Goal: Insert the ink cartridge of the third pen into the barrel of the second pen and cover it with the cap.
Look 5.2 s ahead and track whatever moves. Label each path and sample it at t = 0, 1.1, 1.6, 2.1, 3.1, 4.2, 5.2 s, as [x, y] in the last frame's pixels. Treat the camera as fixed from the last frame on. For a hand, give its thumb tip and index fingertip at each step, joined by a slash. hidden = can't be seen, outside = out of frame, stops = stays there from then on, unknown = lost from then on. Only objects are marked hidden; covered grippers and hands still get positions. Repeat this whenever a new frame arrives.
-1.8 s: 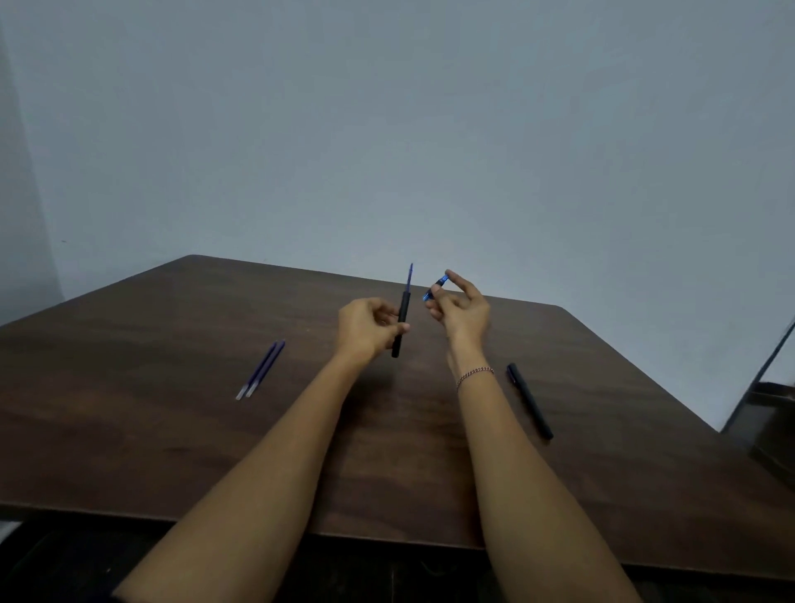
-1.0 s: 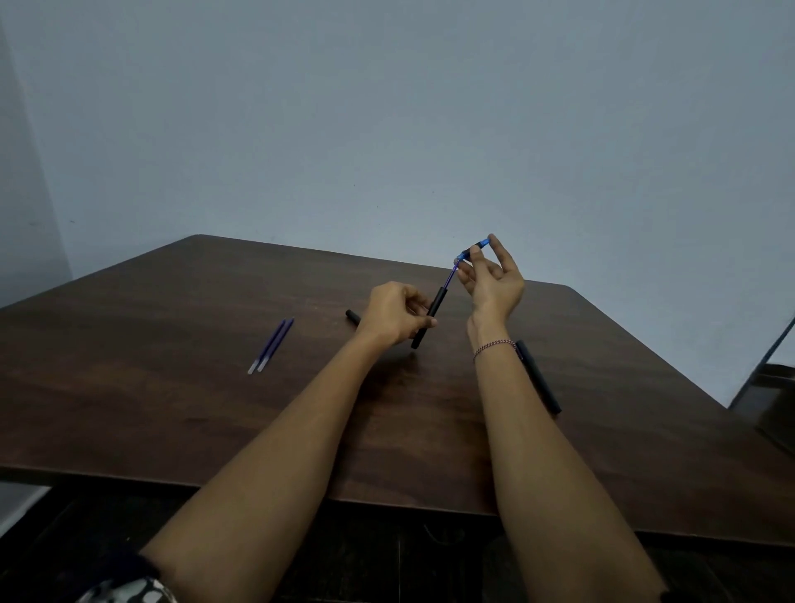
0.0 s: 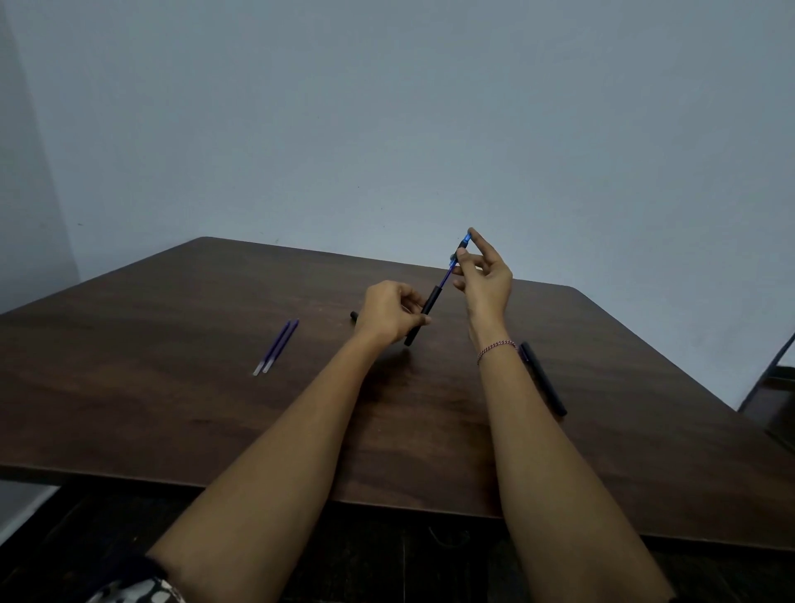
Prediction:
blue-tipped pen grip section: [461, 249] [454, 253] [443, 260] [436, 260] stops
right hand: [462, 251]/[472, 231] [440, 251]/[445, 244] [452, 254]/[434, 249] [448, 256]/[442, 242] [441, 252]/[438, 252] [436, 254]/[432, 247] [437, 254]/[436, 241]

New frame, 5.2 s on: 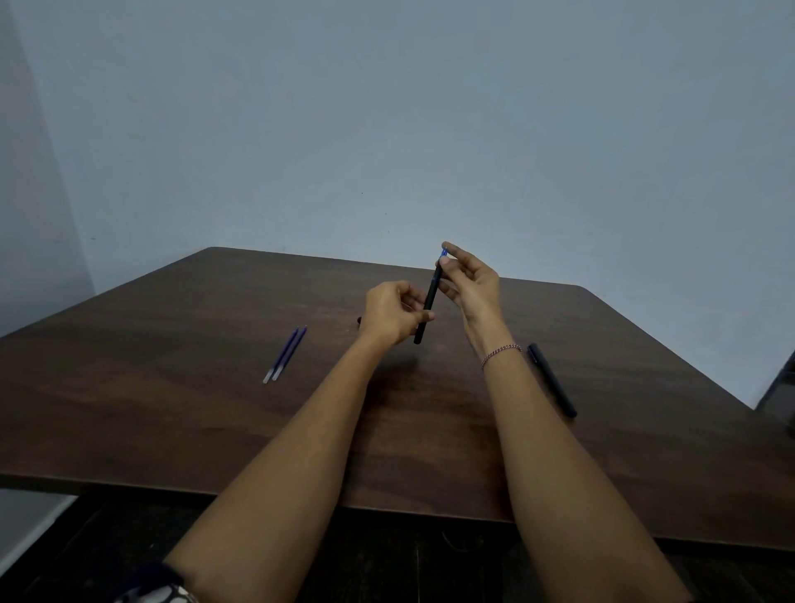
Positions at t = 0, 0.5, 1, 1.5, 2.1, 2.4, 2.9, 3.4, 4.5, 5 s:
black pen barrel with ink refill: [425, 313] [425, 313] [426, 313] [426, 313] [426, 314] [427, 314] [426, 312] [416, 305] [361, 292] [381, 299]
blue-tipped pen grip section: [440, 267] [440, 267] [443, 268] [444, 267] [442, 267] [442, 269] [444, 266] [431, 260] [356, 247] [386, 254]
black pen cap: [360, 321] [360, 321] [360, 321] [360, 321] [360, 321] [360, 321] [360, 321] hidden [379, 327] [421, 295]
left hand: [432, 315]/[423, 303] [433, 316]/[425, 302] [434, 317]/[425, 303] [434, 317]/[426, 302] [433, 316]/[425, 303] [435, 318]/[426, 303] [433, 315]/[425, 303] [423, 306]/[416, 294] [365, 285]/[355, 281] [387, 294]/[375, 287]
right hand: [441, 258]/[440, 246] [444, 256]/[441, 253] [446, 251]/[442, 254] [454, 248]/[439, 252] [451, 251]/[432, 250] [445, 255]/[433, 255] [446, 253]/[432, 256] [449, 250]/[433, 251] [393, 330]/[384, 322] [418, 299]/[419, 278]

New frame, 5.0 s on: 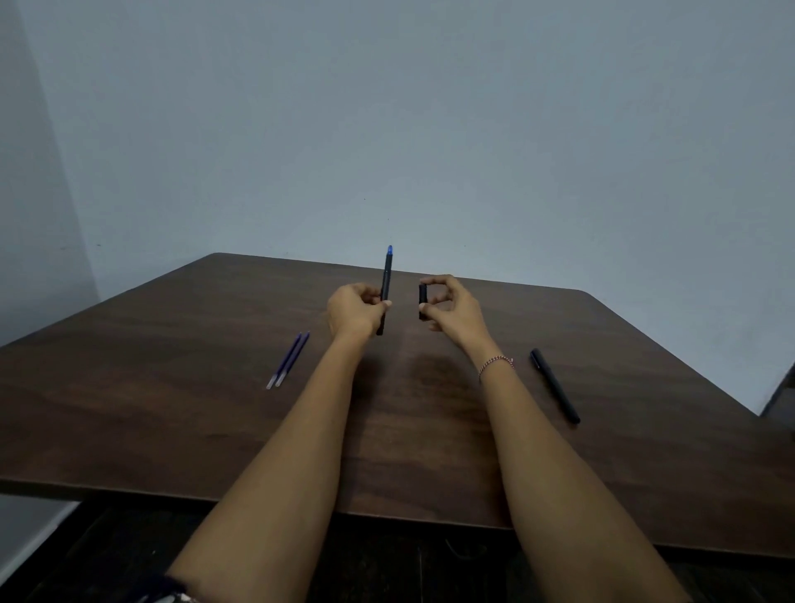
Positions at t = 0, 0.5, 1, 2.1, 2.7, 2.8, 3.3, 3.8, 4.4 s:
black pen barrel with ink refill: [384, 305] [408, 313] [410, 313] [405, 307] [407, 302] [407, 301] [430, 316] [459, 316] [483, 334]
blue-tipped pen grip section: [389, 260] [437, 284] [442, 286] hidden hidden hidden hidden hidden hidden
black pen cap: [424, 301] [470, 273] [466, 269] [434, 269] [429, 262] [430, 261] [454, 270] [452, 274] [490, 288]
left hand: [390, 300]/[378, 293] [412, 322]/[407, 309] [412, 321]/[409, 308] [419, 311]/[404, 304] [410, 312]/[404, 301] [410, 309]/[404, 300] [436, 328]/[427, 301] [467, 349]/[460, 299] [487, 368]/[485, 310]
right hand: [421, 305]/[422, 283] [467, 272]/[482, 266] [465, 271]/[477, 260] [401, 293]/[442, 256] [405, 293]/[437, 252] [407, 290]/[438, 251] [427, 296]/[459, 255] [454, 286]/[466, 269] [482, 285]/[488, 277]

